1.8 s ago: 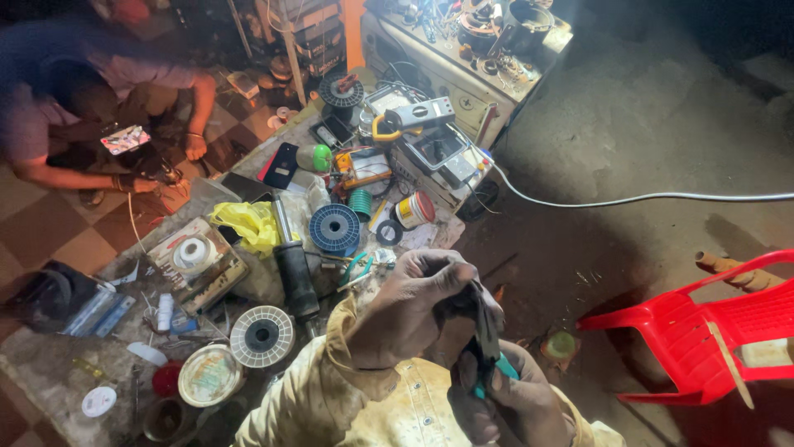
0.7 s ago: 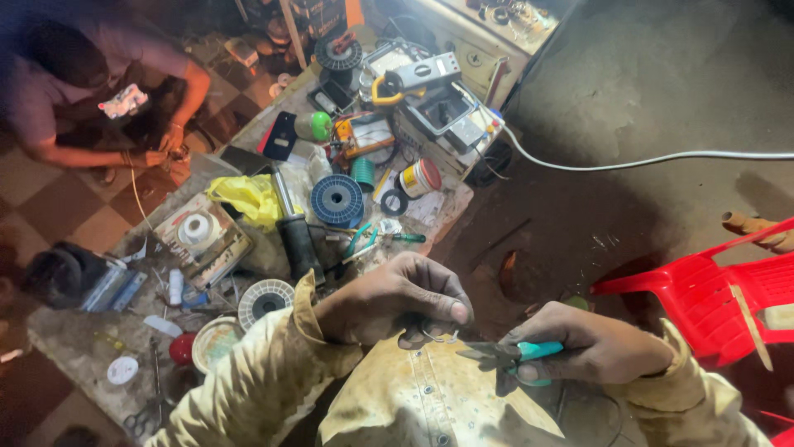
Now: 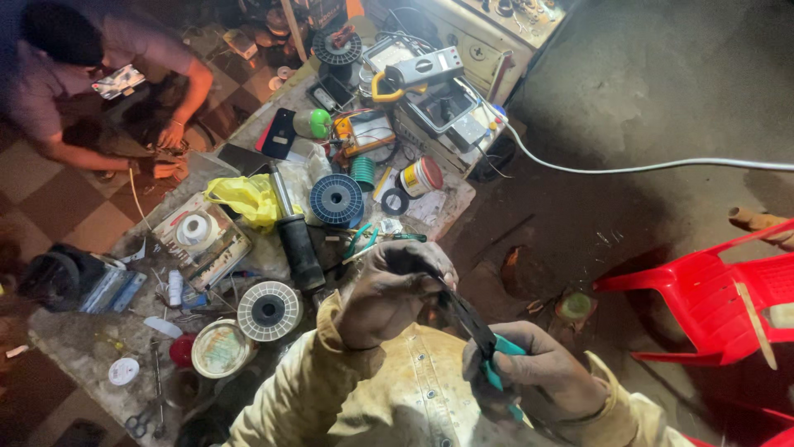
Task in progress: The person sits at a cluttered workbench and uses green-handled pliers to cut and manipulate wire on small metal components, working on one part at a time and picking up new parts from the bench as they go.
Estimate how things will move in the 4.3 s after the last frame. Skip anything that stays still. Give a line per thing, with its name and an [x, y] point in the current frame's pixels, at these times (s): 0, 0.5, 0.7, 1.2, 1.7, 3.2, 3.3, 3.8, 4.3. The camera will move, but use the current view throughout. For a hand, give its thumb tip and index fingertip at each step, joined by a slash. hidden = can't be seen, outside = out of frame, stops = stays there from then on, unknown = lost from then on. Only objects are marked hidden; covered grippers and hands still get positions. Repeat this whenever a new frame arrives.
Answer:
green-handled needle-nose pliers: [490, 348] [475, 340] [474, 336] [479, 330] [500, 334] [490, 355] [491, 354] [517, 324] [535, 268]
small metal wire ring part: [437, 281] [446, 276] [448, 274] [460, 269] [477, 276] [468, 300] [469, 299] [456, 243] [477, 277]
left hand: [430, 279]/[439, 273] [440, 263]/[446, 262] [442, 263]/[448, 262] [456, 256]/[467, 258] [474, 299]/[478, 267] [456, 288]/[463, 282] [453, 286]/[461, 278] [443, 234]/[448, 231] [460, 264]/[465, 266]
right hand: [500, 359]/[471, 374] [484, 361]/[447, 352] [484, 357]/[447, 351] [489, 347]/[456, 343] [512, 349]/[485, 361] [504, 373]/[475, 376] [504, 370]/[478, 374] [520, 346]/[487, 323] [497, 294]/[511, 266]

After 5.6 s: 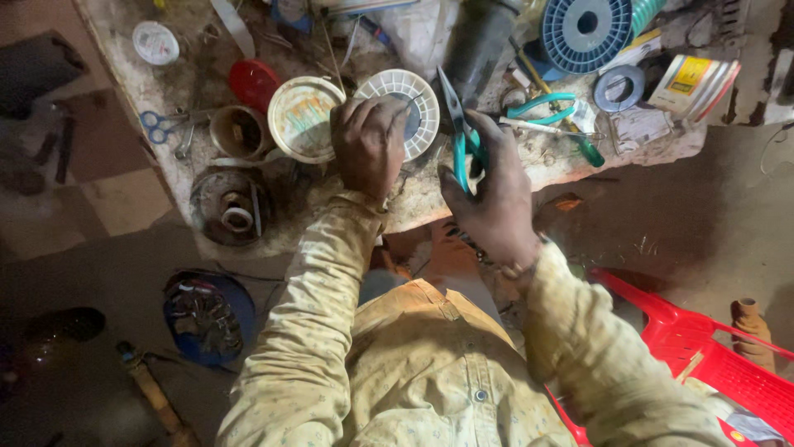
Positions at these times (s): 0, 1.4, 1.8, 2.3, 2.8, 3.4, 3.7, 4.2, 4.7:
green-handled needle-nose pliers: [462, 134] [446, 120] [464, 112] [467, 115] [452, 119] [450, 125] [434, 119] [442, 120] [494, 119]
left hand: [410, 103]/[406, 98] [405, 100]/[396, 98] [411, 102]/[401, 101] [410, 103]/[401, 104] [411, 111]/[407, 113] [408, 108]/[402, 103] [428, 122]/[404, 109] [405, 109]/[402, 110] [414, 99]/[403, 104]
right hand: [442, 168]/[468, 110] [431, 150]/[441, 91] [442, 135]/[459, 79] [444, 136]/[481, 91] [442, 151]/[460, 100] [439, 157]/[446, 93] [440, 152]/[444, 96] [441, 157]/[452, 103] [486, 152]/[505, 104]

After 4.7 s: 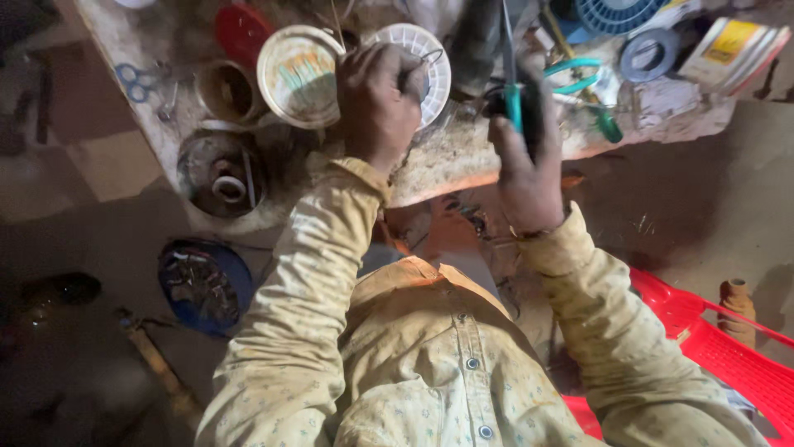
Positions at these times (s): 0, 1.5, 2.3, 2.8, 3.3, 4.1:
green-handled needle-nose pliers: [512, 84] outside [760, 430] [745, 433] outside outside
small metal wire ring part: [429, 62] outside outside outside outside outside
left hand: [424, 59]/[411, 65] outside outside outside outside outside
right hand: [501, 122]/[525, 67] outside/[769, 341] outside/[709, 411] outside/[700, 410] outside outside

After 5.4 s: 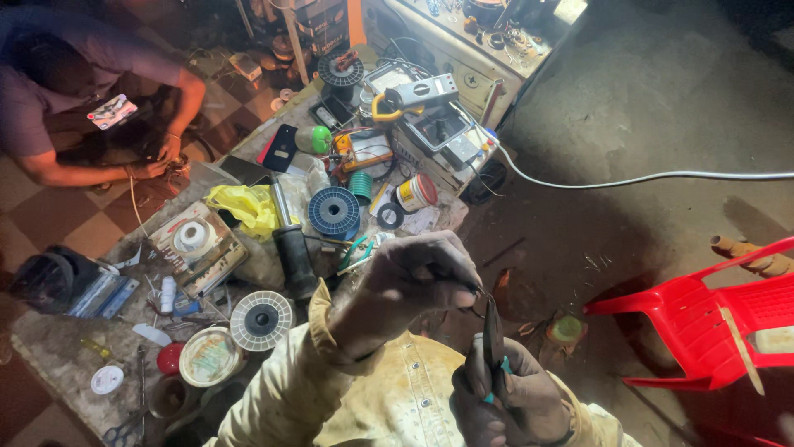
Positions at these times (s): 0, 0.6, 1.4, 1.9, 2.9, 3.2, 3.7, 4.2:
green-handled needle-nose pliers: [495, 360] [497, 342] [540, 291] [510, 291] [517, 286] [521, 304] [530, 299] [541, 303]
small metal wire ring part: [478, 303] [476, 284] [492, 315] [473, 311] [469, 306] [470, 312] [486, 324] [488, 329]
left hand: [469, 304]/[470, 288] [470, 273]/[475, 260] [466, 280]/[485, 288] [469, 328]/[467, 296] [460, 318]/[462, 296] [453, 316]/[453, 304] [467, 337]/[478, 319] [467, 332]/[464, 321]
right hand: [509, 377]/[489, 392] [512, 358]/[477, 357] [511, 313]/[519, 290] [493, 312]/[489, 296] [487, 313]/[494, 290] [483, 325]/[499, 299] [507, 320]/[505, 301] [508, 328]/[516, 303]

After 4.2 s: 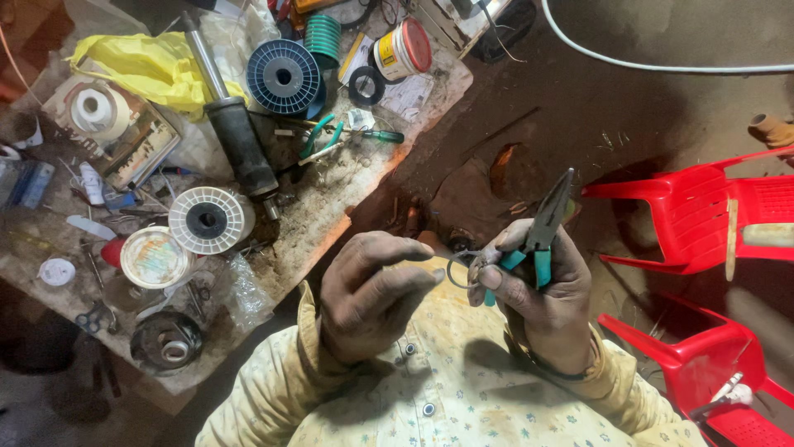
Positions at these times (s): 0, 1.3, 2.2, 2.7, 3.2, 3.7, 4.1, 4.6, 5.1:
green-handled needle-nose pliers: [536, 245] [467, 233] [468, 233] [494, 224] [482, 225] [468, 229] [455, 275] [417, 315] [418, 305]
small metal wire ring part: [463, 268] [434, 263] [422, 275] [435, 252] [421, 245] [380, 227] [389, 247] [374, 261] [361, 227]
left hand: [435, 276]/[430, 269] [419, 268]/[408, 257] [409, 264]/[418, 257] [419, 269]/[425, 265] [403, 252]/[405, 259] [359, 243]/[366, 252] [368, 256]/[377, 255] [362, 272]/[372, 269] [372, 254]/[381, 245]
right hand: [487, 270]/[504, 240] [459, 249]/[447, 232] [446, 268]/[445, 241] [460, 250]/[467, 227] [463, 245]/[458, 227] [454, 252]/[445, 230] [465, 289]/[429, 281] [434, 342]/[397, 332] [426, 325]/[388, 298]

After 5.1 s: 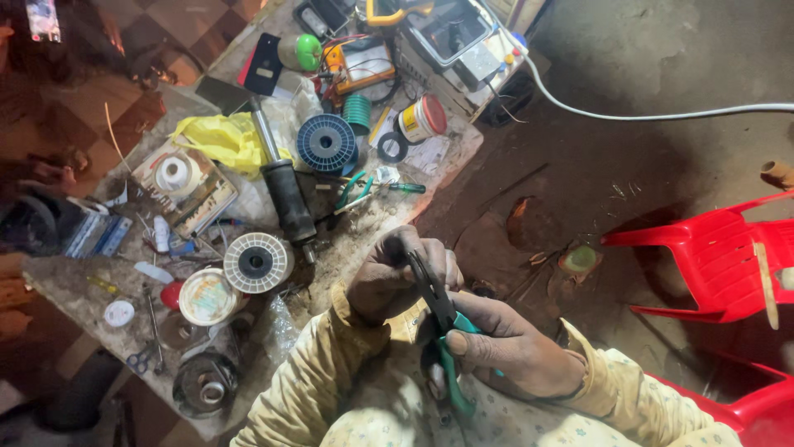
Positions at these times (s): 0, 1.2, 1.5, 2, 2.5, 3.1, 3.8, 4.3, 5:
green-handled needle-nose pliers: [448, 322] [500, 298] [513, 305] [516, 310] [510, 310] [508, 305] [495, 324] [494, 329] [516, 334]
small metal wire ring part: [397, 251] [495, 242] [505, 243] [513, 248] [508, 247] [505, 245] [484, 260] [488, 265] [517, 275]
left hand: [406, 273]/[414, 267] [471, 264]/[514, 239] [505, 276]/[519, 251] [511, 274]/[524, 255] [505, 273]/[516, 254] [501, 237]/[513, 233] [482, 255]/[493, 251] [479, 258]/[495, 255] [512, 297]/[512, 269]
right hand: [456, 339]/[420, 317] [501, 310]/[480, 327] [511, 314]/[492, 331] [509, 320]/[494, 336] [504, 319]/[487, 331] [505, 317]/[478, 319] [501, 344]/[460, 345] [501, 349]/[467, 348] [515, 355]/[494, 367]

